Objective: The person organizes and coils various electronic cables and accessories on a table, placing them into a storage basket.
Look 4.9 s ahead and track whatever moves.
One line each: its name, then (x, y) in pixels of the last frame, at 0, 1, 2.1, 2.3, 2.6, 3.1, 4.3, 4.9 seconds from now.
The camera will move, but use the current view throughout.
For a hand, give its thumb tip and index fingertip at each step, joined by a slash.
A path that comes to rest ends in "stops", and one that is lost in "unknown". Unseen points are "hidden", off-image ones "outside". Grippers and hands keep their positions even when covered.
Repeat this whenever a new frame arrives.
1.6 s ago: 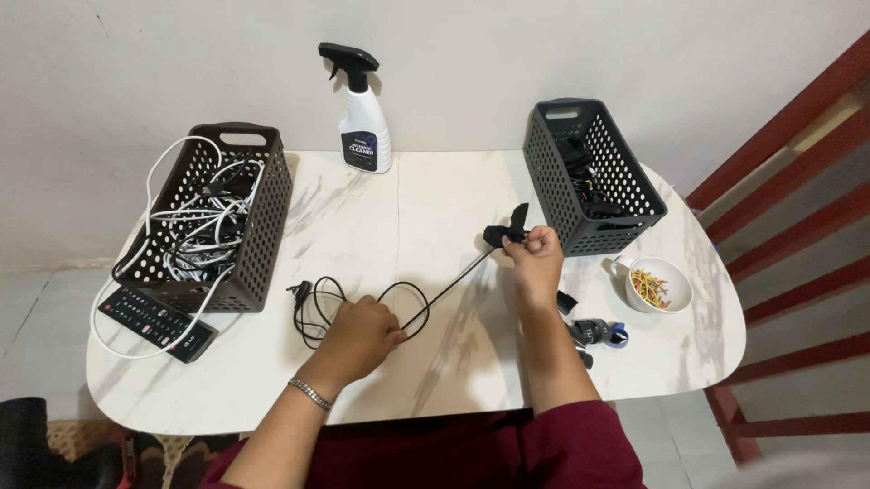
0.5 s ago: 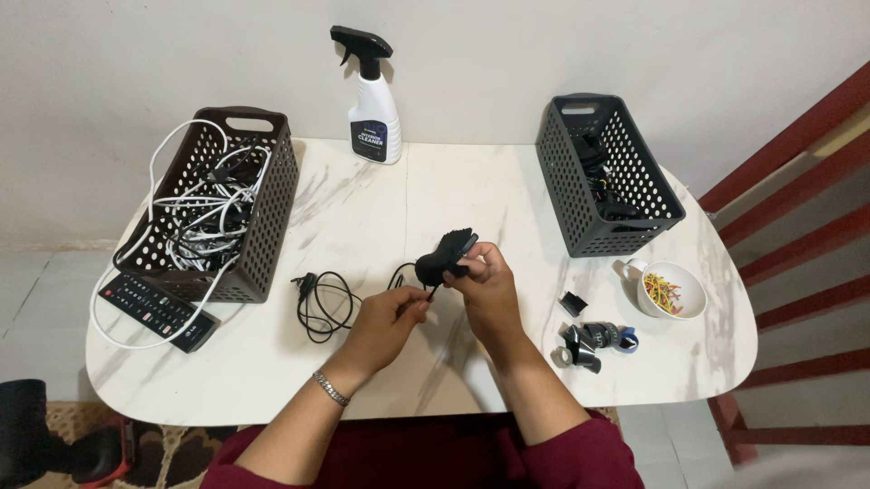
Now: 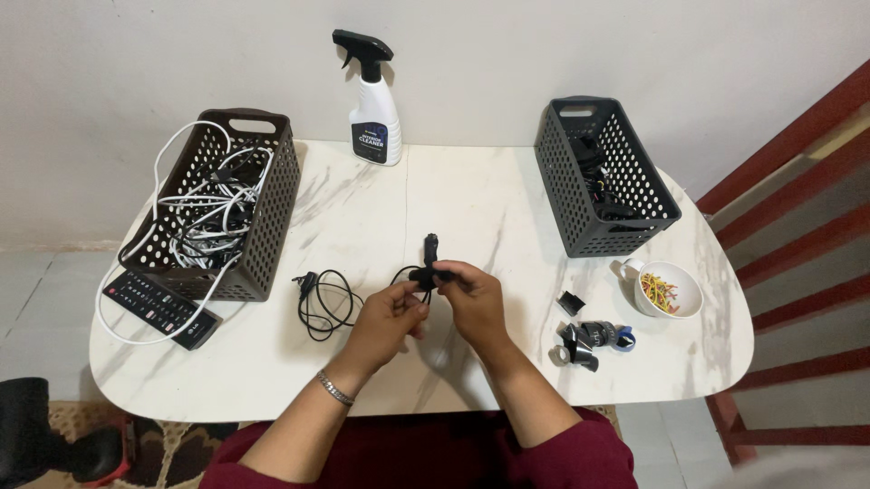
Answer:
small black cloth: (430, 276) (435, 271) (426, 273) (446, 260) (426, 272) (456, 257) (424, 290) (407, 309)
left hand: (425, 308)/(429, 294) (411, 290)/(420, 290) (410, 293)/(416, 293) (407, 292)/(414, 291) (411, 294)/(416, 294) (417, 301)/(424, 298) (402, 288)/(409, 277) (365, 264)/(374, 258)
right hand: (440, 278)/(435, 263) (443, 274)/(440, 265) (432, 280)/(427, 268) (450, 268)/(444, 256) (428, 284)/(424, 272) (464, 261)/(461, 251) (422, 289)/(417, 282) (405, 312)/(401, 302)

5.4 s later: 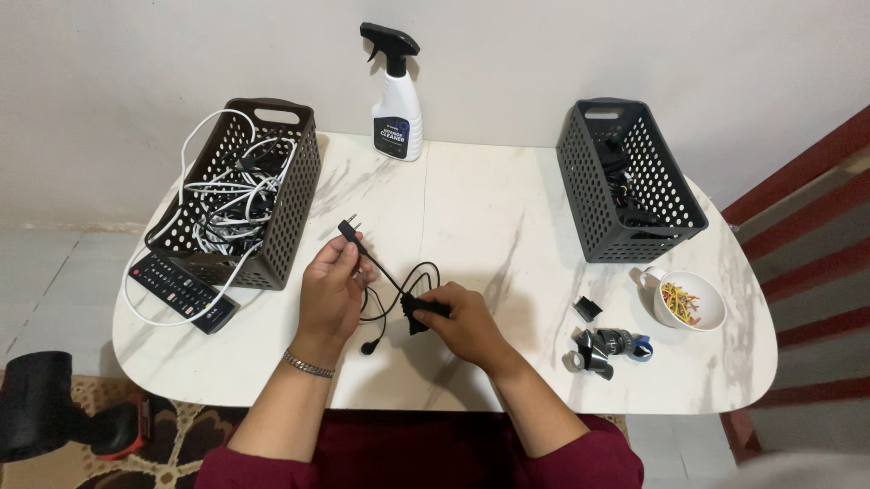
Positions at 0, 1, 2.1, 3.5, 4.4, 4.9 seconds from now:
black earpiece cable: (383, 296) (387, 283) (390, 282) (366, 286) stops
small black cloth: (420, 312) (475, 266) (456, 273) (431, 297) stops
left hand: (354, 246)/(363, 239) (355, 249)/(365, 244) (373, 262)/(384, 256) (415, 285)/(424, 279) (395, 268)/(406, 274) (415, 282)/(424, 281)
right hand: (419, 314)/(418, 307) (479, 266)/(473, 261) (459, 271)/(454, 266) (424, 296)/(424, 284) (420, 302)/(417, 290) (425, 296)/(420, 286)

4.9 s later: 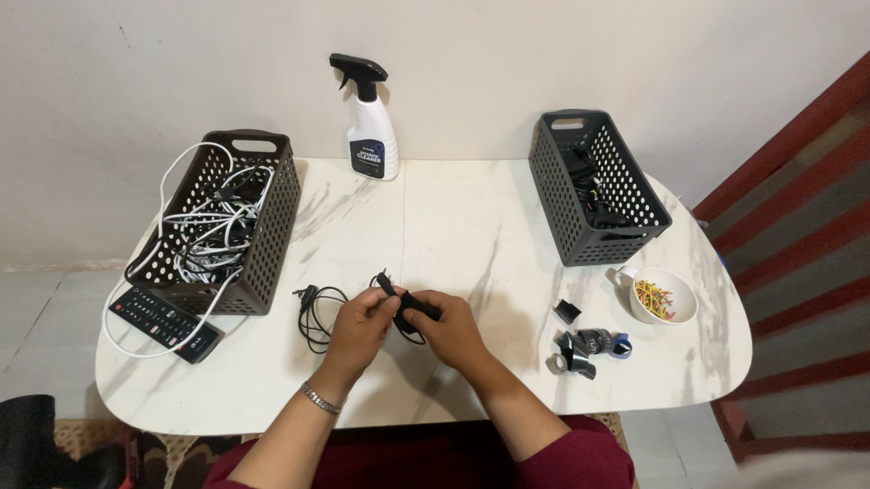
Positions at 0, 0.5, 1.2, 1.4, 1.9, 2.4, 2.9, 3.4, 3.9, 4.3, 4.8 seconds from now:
small black cloth: (413, 312) (403, 328) (405, 330) (407, 322) (407, 337) (442, 296) (422, 319) (417, 334) (410, 341) (410, 334) (411, 332)
left hand: (396, 299)/(406, 298) (355, 283)/(368, 277) (356, 279)/(371, 274) (384, 297)/(397, 295) (361, 279)/(376, 276) (411, 324)/(419, 318) (393, 300)/(405, 301) (342, 267)/(354, 274) (352, 272)/(364, 274) (395, 301)/(400, 303) (393, 302)/(400, 305)
right hand: (408, 312)/(403, 303) (401, 330)/(397, 323) (399, 326)/(396, 324) (400, 320)/(395, 317) (399, 333)/(397, 330) (447, 282)/(438, 282) (416, 307)/(407, 307) (406, 333)/(405, 338) (402, 340)/(400, 345) (402, 330)/(397, 334) (404, 324)/(399, 328)

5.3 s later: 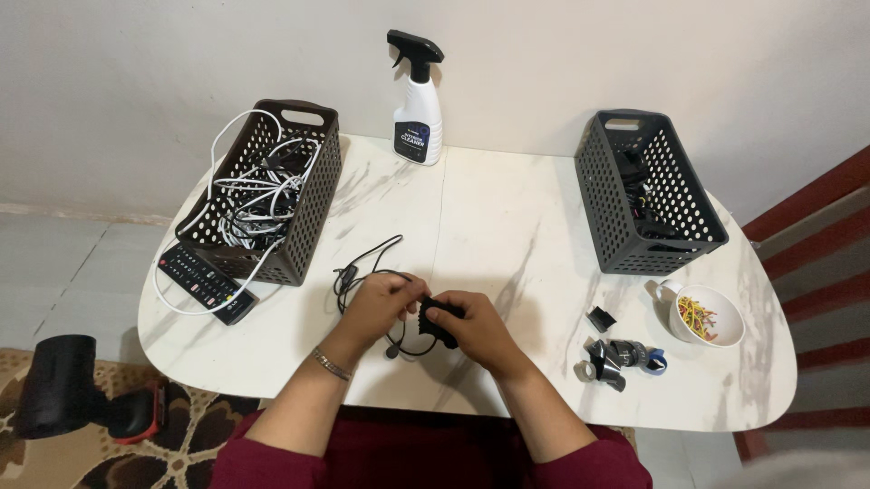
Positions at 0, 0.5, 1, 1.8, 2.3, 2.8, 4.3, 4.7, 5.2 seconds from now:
black earpiece cable: (378, 288) (386, 302) (389, 295) (377, 284) (423, 302) (425, 307) (428, 289) (444, 290) (454, 275)
small black cloth: (436, 319) (442, 318) (443, 315) (423, 320) (465, 297) (465, 295) (428, 271) (470, 258) (494, 250)
left hand: (420, 282)/(424, 297) (415, 278)/(423, 289) (401, 266)/(411, 273) (410, 267)/(416, 278) (431, 309)/(441, 300) (438, 314)/(444, 303) (422, 243)/(423, 235) (433, 256)/(441, 245) (443, 287)/(440, 263)
right hand: (430, 311)/(425, 317) (433, 309)/(427, 313) (433, 307)/(427, 310) (418, 311)/(412, 301) (468, 273)/(459, 275) (457, 280)/(453, 278) (428, 268)/(433, 256) (468, 243)/(465, 235) (502, 227)/(497, 219)

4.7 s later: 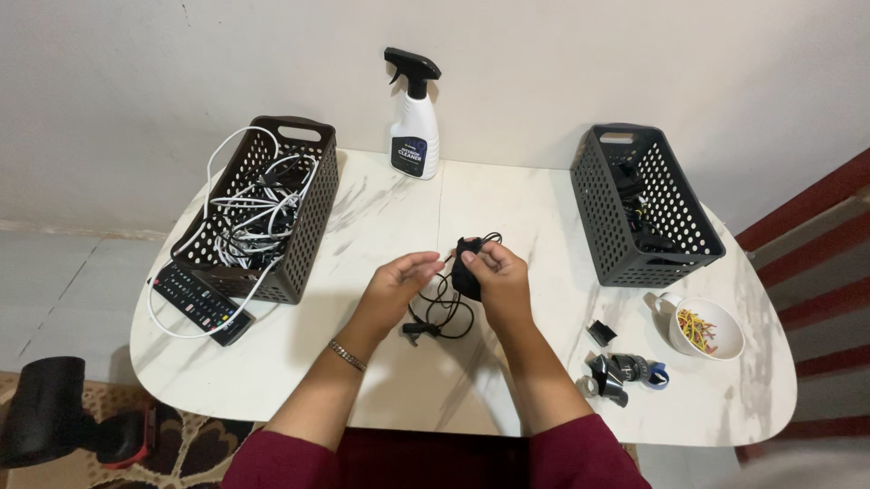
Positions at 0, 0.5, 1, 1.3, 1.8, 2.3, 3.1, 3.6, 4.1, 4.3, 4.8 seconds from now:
black earpiece cable: (442, 302) (452, 286) (464, 293) (453, 309) (457, 303) (440, 287) (464, 294) (473, 289) (471, 286) (475, 291) (466, 297)
small black cloth: (468, 269) (491, 261) (490, 268) (454, 289) (475, 277) (438, 322) (518, 265) (439, 285) (434, 283) (416, 283) (451, 275)
left hand: (431, 268)/(438, 256) (441, 298)/(438, 274) (450, 297)/(451, 304) (441, 286)/(443, 304) (439, 287)/(441, 305) (407, 258)/(414, 252) (436, 302)/(447, 292) (412, 282)/(426, 274) stops
right hand: (465, 255)/(462, 247) (499, 238)/(493, 230) (492, 242)/(486, 239) (457, 266)/(451, 254) (468, 251)/(464, 247) (425, 320)/(422, 309) (524, 235)/(521, 230) (444, 278)/(436, 268) (435, 283)/(436, 267) (427, 287)/(421, 272) (460, 263)/(456, 263)

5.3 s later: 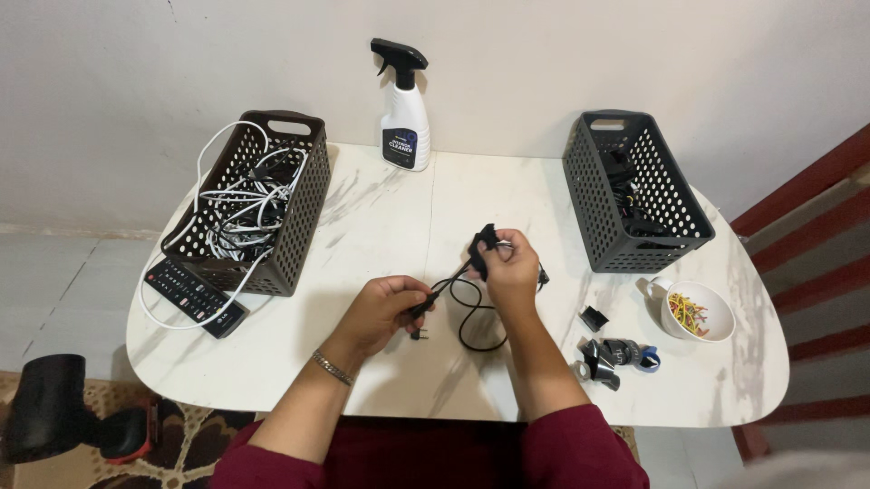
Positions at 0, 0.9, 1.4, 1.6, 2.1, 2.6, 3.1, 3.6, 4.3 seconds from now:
black earpiece cable: (462, 293) (461, 290) (447, 278) (444, 278) (448, 285) (431, 283) (431, 286) (430, 287) (431, 271)
small black cloth: (483, 251) (430, 280) (493, 261) (511, 245) (419, 271) (431, 273) (442, 279) (442, 262) (469, 258)
left hand: (420, 295)/(428, 296) (394, 276)/(394, 271) (344, 251)/(340, 241) (351, 254)/(349, 245) (390, 273)/(386, 256) (378, 259)/(374, 238) (369, 263)/(335, 228) (385, 268)/(369, 234) (315, 239)/(285, 210)
right hand: (482, 242)/(487, 237) (431, 293)/(430, 283) (493, 265)/(501, 271) (509, 246)/(512, 246) (422, 278)/(420, 266) (434, 281)/(430, 277) (442, 287)/(436, 283) (444, 271)/(436, 255) (476, 267)/(473, 263)

